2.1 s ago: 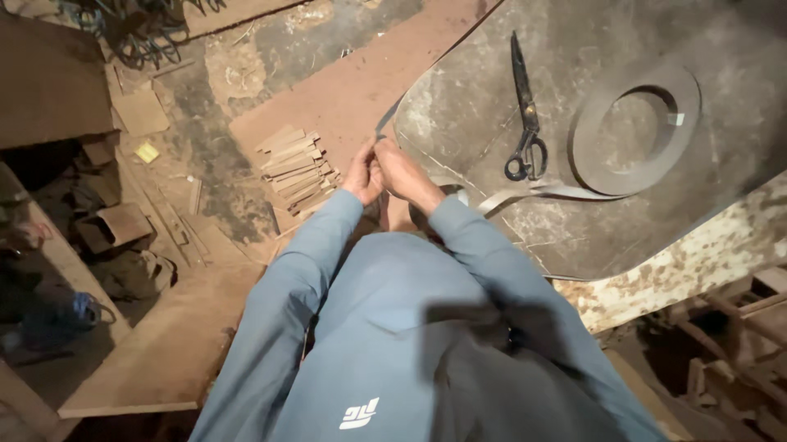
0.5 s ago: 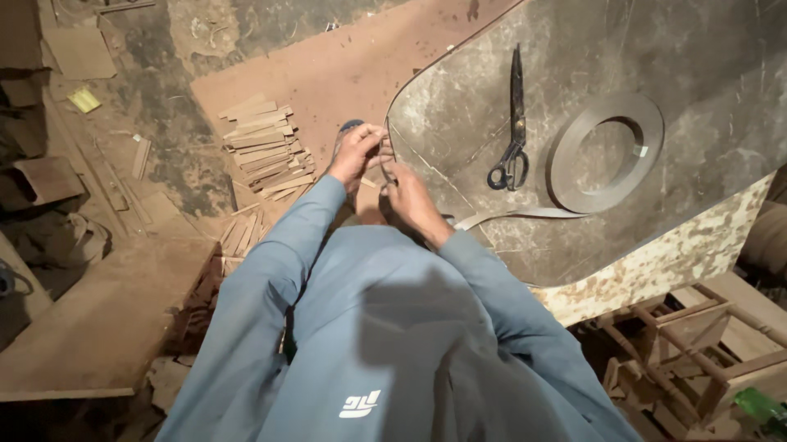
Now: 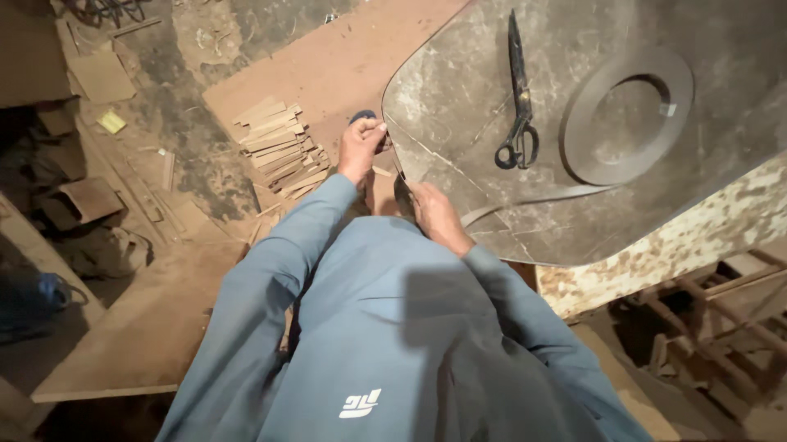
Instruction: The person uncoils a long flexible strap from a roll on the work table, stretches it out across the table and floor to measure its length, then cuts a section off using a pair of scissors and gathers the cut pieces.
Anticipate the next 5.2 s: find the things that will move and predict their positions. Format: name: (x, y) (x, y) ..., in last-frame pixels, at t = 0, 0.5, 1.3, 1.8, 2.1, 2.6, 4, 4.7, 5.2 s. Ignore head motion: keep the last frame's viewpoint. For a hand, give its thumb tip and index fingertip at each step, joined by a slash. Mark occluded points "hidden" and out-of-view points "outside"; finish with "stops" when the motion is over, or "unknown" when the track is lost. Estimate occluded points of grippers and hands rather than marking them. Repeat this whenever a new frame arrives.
large black scissors: (523, 103) (523, 103) (523, 103) (523, 103) (523, 103) (523, 103) (489, 123) (470, 106) (459, 109)
long grey strap: (398, 166) (405, 170) (412, 177) (411, 174) (408, 180) (418, 176) (401, 166) (394, 162) (394, 162)
left hand: (390, 115)/(391, 112) (395, 126)/(393, 115) (403, 129)/(405, 127) (398, 128)/(394, 114) (398, 130)/(398, 115) (399, 128)/(396, 126) (391, 127)/(374, 120) stops
right hand: (406, 200)/(401, 182) (415, 186)/(416, 181) (423, 194)/(421, 188) (423, 198)/(423, 182) (422, 203)/(415, 194) (482, 163)/(487, 150) (530, 147)/(548, 118) (513, 113)/(527, 81) (495, 111)/(514, 79)

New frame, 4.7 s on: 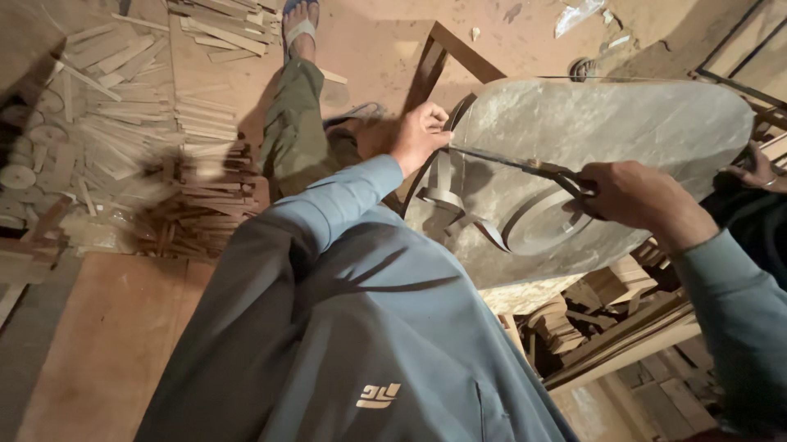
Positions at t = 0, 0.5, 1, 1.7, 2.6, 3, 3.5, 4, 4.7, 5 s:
large black scissors: (529, 166) (511, 155) (509, 155) (510, 157) (510, 161) (499, 160) (488, 154) (470, 175) (502, 229) (496, 223)
long grey strap: (444, 157) (444, 157) (445, 156) (438, 154) (437, 153) (436, 155) (446, 151) (456, 121) (455, 140) (447, 149)
left hand: (466, 126)/(458, 108) (465, 126)/(457, 108) (467, 127)/(459, 109) (465, 129)/(457, 108) (464, 132)/(454, 113) (466, 130)/(454, 113) (464, 133)/(454, 116) (465, 129)/(456, 118) (472, 148)/(484, 117) (466, 153)/(474, 127)
right hand: (568, 206)/(585, 190) (548, 188)/(570, 176) (560, 178)/(568, 171) (546, 189)/(561, 173) (551, 181)/(561, 175) (525, 199)/(548, 178) (511, 191)/(535, 168) (509, 193)/(516, 180) (483, 230)/(497, 243) (467, 245)/(489, 245)

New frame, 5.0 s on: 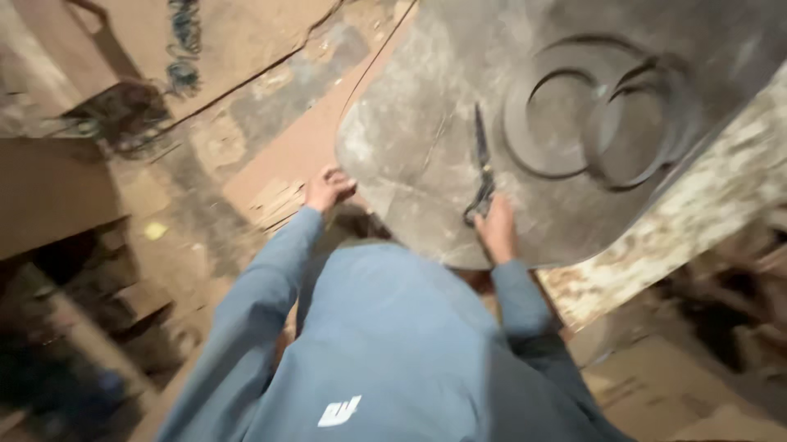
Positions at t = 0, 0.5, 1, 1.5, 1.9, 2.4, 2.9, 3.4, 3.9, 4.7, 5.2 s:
long grey strap: (350, 187) (373, 218) (366, 216) (363, 217) (361, 215) (460, 299) outside outside outside outside outside
roll of grey strap: (566, 120) (566, 120) (566, 120) (566, 120) (566, 120) (566, 120) (566, 120) (566, 120) (566, 120) (566, 120) (539, 111)
left hand: (361, 175)/(353, 158) (357, 182)/(358, 175) (355, 185)/(356, 183) (349, 185)/(351, 177) (347, 187)/(345, 186) (327, 153)/(333, 152) outside outside outside outside outside
right hand: (472, 212)/(490, 192) (411, 236)/(402, 239) (402, 232)/(399, 235) (396, 230)/(392, 238) (397, 233)/(393, 229) (430, 273)/(426, 273) (647, 226)/(640, 216) outside outside outside (576, 93)/(594, 103)

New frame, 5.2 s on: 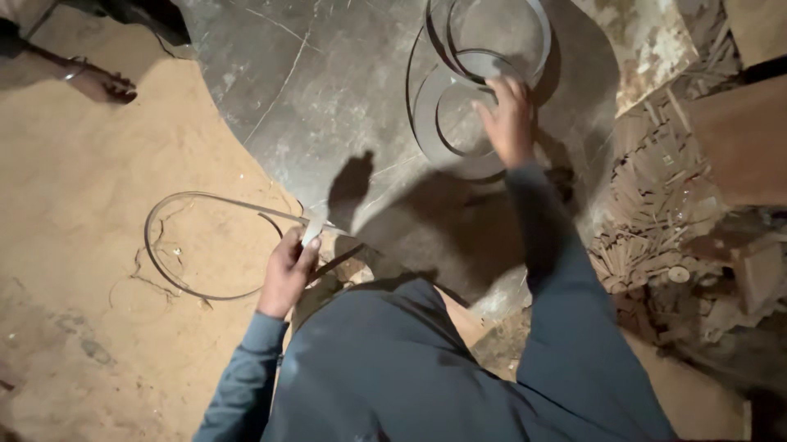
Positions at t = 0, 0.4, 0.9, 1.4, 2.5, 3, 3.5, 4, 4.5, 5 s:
long grey strap: (228, 201) (211, 180) (114, 262) outside outside outside outside outside outside outside
roll of grey strap: (467, 113) (473, 91) (429, 139) hidden hidden (280, 376) stops
left hand: (317, 243)/(316, 242) (272, 267)/(278, 267) (185, 299)/(202, 285) outside/(49, 440) outside outside outside outside unknown
right hand: (474, 97)/(486, 77) (438, 9)/(435, 5) (310, 269)/(315, 270) (264, 311)/(268, 303) (204, 375)/(195, 364) (160, 403)/(176, 389) (164, 410)/(160, 398) (148, 414)/(170, 401) (238, 278)/(256, 268) (150, 329)/(176, 308)

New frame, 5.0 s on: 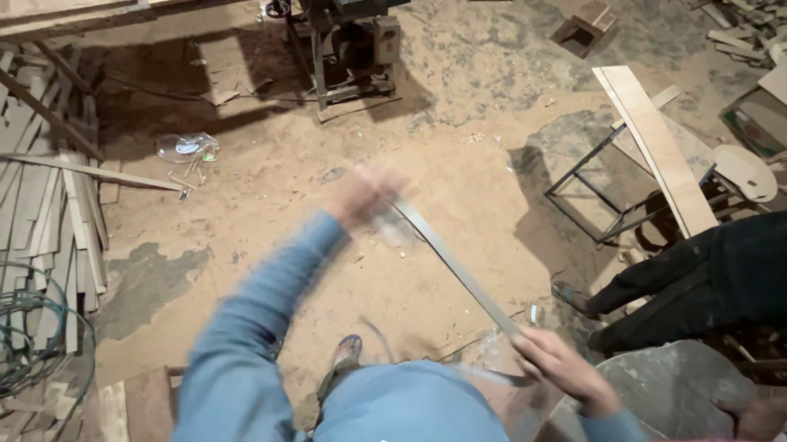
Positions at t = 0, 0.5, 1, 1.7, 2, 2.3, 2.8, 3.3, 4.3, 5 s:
long grey strap: (455, 268) (394, 287) (425, 302) (416, 322) (422, 323) (436, 332) (427, 322) (477, 325) (469, 317) (464, 320)
left hand: (398, 184)/(397, 187) (460, 282)/(461, 282) (350, 225)/(342, 228) (361, 260)/(352, 262) (414, 291)/(419, 293) (443, 317)/(441, 319) (396, 270)/(394, 275) (476, 319)/(476, 316) (473, 298)/(466, 305) (461, 299)/(455, 303)
right hand: (519, 342)/(530, 362) (468, 307)/(476, 326) (519, 370)/(529, 387) (488, 375)/(488, 394) (453, 352)/(453, 364) (448, 331)/(442, 343) (478, 380)/(478, 395) (483, 340)/(475, 346) (477, 320)/(473, 330) (478, 333)/(473, 350)

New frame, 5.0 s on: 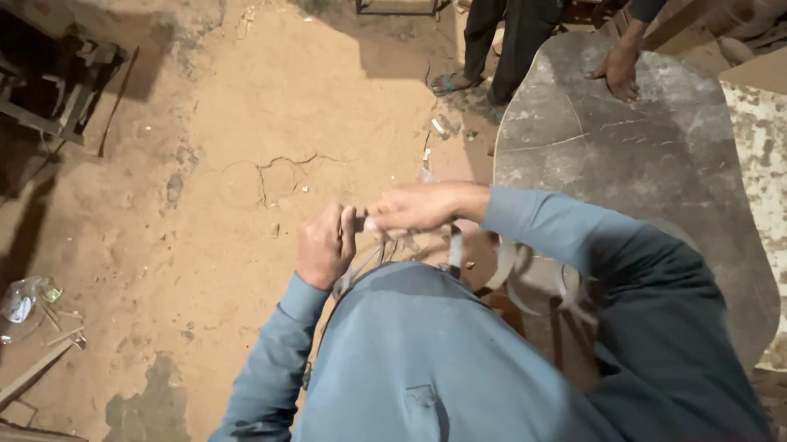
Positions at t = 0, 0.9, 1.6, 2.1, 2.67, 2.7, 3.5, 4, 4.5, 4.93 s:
large black scissors: hidden hidden hidden (656, 360) (656, 360) (656, 360) (635, 361) (620, 374) (487, 421) (442, 355)
long grey strap: (360, 223) (354, 229) (388, 252) (438, 248) (470, 228) (475, 226) (453, 218) (425, 235) (407, 233) (402, 234)
left hand: (342, 209)/(343, 216) (294, 222)/(289, 234) (388, 255)/(379, 258) (421, 240)/(415, 251) (432, 218)/(424, 229) (433, 216)/(426, 228) (427, 218)/(424, 230) (380, 231)/(375, 239) (383, 234)/(381, 246) (378, 238)/(377, 250)
right hand: (377, 225)/(389, 237) (416, 227)/(432, 238) (397, 261)/(415, 265) (525, 242)/(522, 242) (620, 398)/(638, 397) (625, 397)/(642, 394) (627, 400)/(639, 390) (591, 390)/(624, 384) outside (466, 403)/(446, 409)

